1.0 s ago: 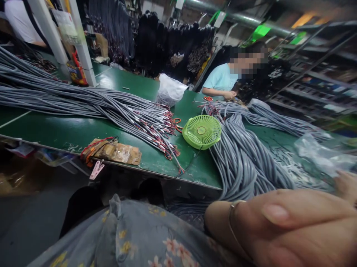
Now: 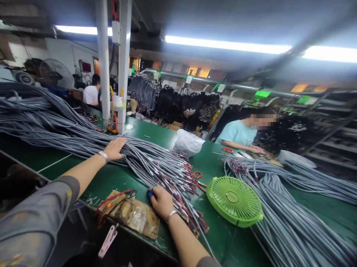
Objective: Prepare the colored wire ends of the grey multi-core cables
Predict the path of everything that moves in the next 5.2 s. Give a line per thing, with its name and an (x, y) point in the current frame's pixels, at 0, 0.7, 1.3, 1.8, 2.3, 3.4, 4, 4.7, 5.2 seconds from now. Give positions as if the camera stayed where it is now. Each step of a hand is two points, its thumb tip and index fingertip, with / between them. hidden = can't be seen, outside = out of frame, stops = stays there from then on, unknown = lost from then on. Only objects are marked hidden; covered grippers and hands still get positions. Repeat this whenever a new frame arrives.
bundle of grey cables: (109, 147) (109, 154) (85, 188) (96, 179) (95, 167) (86, 178) (107, 165) (89, 170) (92, 168)
left hand: (123, 155)/(128, 143) (122, 166)/(125, 162) (93, 195)/(99, 190) (118, 162)/(122, 153) (128, 151)/(123, 151) (99, 179)/(101, 179) (126, 168)/(124, 164) (100, 183)/(101, 178) outside
right hand: (151, 195)/(147, 193) (153, 192)/(149, 192) (154, 195)/(148, 192) (160, 197)/(157, 199) (159, 197)/(157, 199) unknown

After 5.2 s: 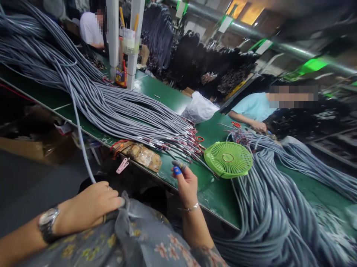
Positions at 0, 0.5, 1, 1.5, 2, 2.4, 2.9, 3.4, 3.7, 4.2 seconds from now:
grey multi-core cable: (78, 122) (71, 130) (70, 134) (75, 132) (75, 130) (76, 130) (75, 130) (74, 129) (75, 129) (78, 133)
left hand: (107, 205)/(115, 209) (101, 205)/(108, 198) (114, 203)/(116, 199) (118, 193)/(114, 196) (121, 190)/(117, 191) (124, 193)/(120, 193) (120, 189)/(117, 191) (115, 186)/(111, 191) (111, 183)/(106, 186) (114, 191)/(108, 192)
right hand: (174, 167)/(170, 162) (141, 198)/(139, 194) (109, 191)/(118, 188) (124, 184)/(123, 183) (116, 191)/(118, 183) (120, 187)/(122, 184) (120, 177)/(125, 184) (119, 185)/(121, 186) (121, 184)/(125, 186) (115, 196)/(116, 184)

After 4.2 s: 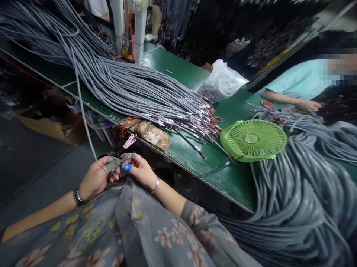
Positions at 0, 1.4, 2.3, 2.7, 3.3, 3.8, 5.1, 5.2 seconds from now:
grey multi-core cable: (82, 106) (80, 98) stops
left hand: (121, 165)/(116, 166) (122, 160)/(119, 164) (127, 160)/(124, 164) (124, 159)/(120, 163) (126, 160)/(120, 164) (127, 157)/(123, 160) (123, 160)/(119, 164) (124, 159)/(119, 163)
right hand: (121, 169)/(124, 159) (140, 139)/(133, 150) (134, 133)/(127, 141) (139, 133)/(129, 146) (135, 137)/(129, 146) (134, 132)/(127, 141) (137, 133)/(127, 143) (136, 134)/(127, 143)

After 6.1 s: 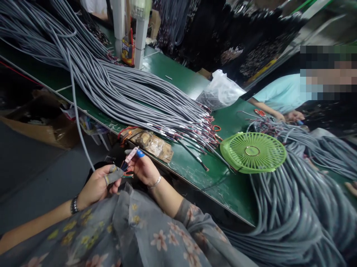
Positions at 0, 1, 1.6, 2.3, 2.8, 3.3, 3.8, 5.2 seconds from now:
right hand: (135, 146)/(127, 155) (139, 143)/(129, 154) (135, 147)/(129, 153) (126, 167)/(125, 168) (125, 167)/(124, 170) (120, 174)/(125, 172) (128, 166)/(126, 169) (117, 167)/(123, 164)

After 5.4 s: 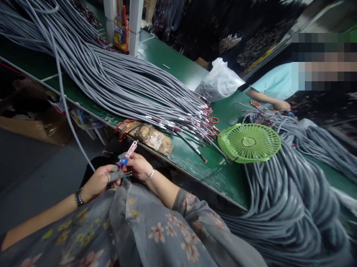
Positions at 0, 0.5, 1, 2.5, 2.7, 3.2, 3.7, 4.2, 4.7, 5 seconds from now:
grey multi-core cable: (65, 104) (64, 103) (63, 103) (61, 99) (61, 98) (61, 99) (61, 99) stops
left hand: (125, 176)/(119, 179) (121, 172)/(117, 174) (119, 170)/(116, 173) (125, 168)/(121, 170) (127, 165)/(122, 167) (127, 167)/(121, 169) (127, 166)/(121, 169) (125, 167)/(119, 169) (126, 166)/(119, 168) (124, 169)/(118, 171)
right hand: (116, 161)/(121, 159) (121, 163)/(122, 160) (119, 167)/(125, 160) (134, 144)/(128, 152) (137, 141)/(129, 150) (133, 136)/(125, 146) (135, 135)/(126, 146) (134, 139)/(124, 147) (134, 137)/(126, 145) (133, 143)/(123, 155)

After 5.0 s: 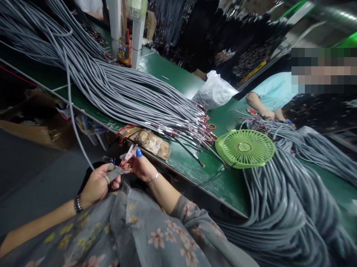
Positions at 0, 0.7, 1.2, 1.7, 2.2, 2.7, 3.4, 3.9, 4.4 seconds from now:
left hand: (124, 172)/(118, 175) (126, 178)/(120, 180) (129, 179)/(123, 181) (123, 173)/(118, 175) (129, 170)/(124, 172) (129, 170)/(125, 172) (129, 169)/(125, 171) (128, 170)/(123, 173) (124, 170)/(121, 173)
right hand: (133, 147)/(124, 159) (124, 166)/(123, 168) (119, 171)/(124, 169) (123, 164)/(128, 167) (137, 146)/(127, 155) (134, 142)/(128, 152) stops

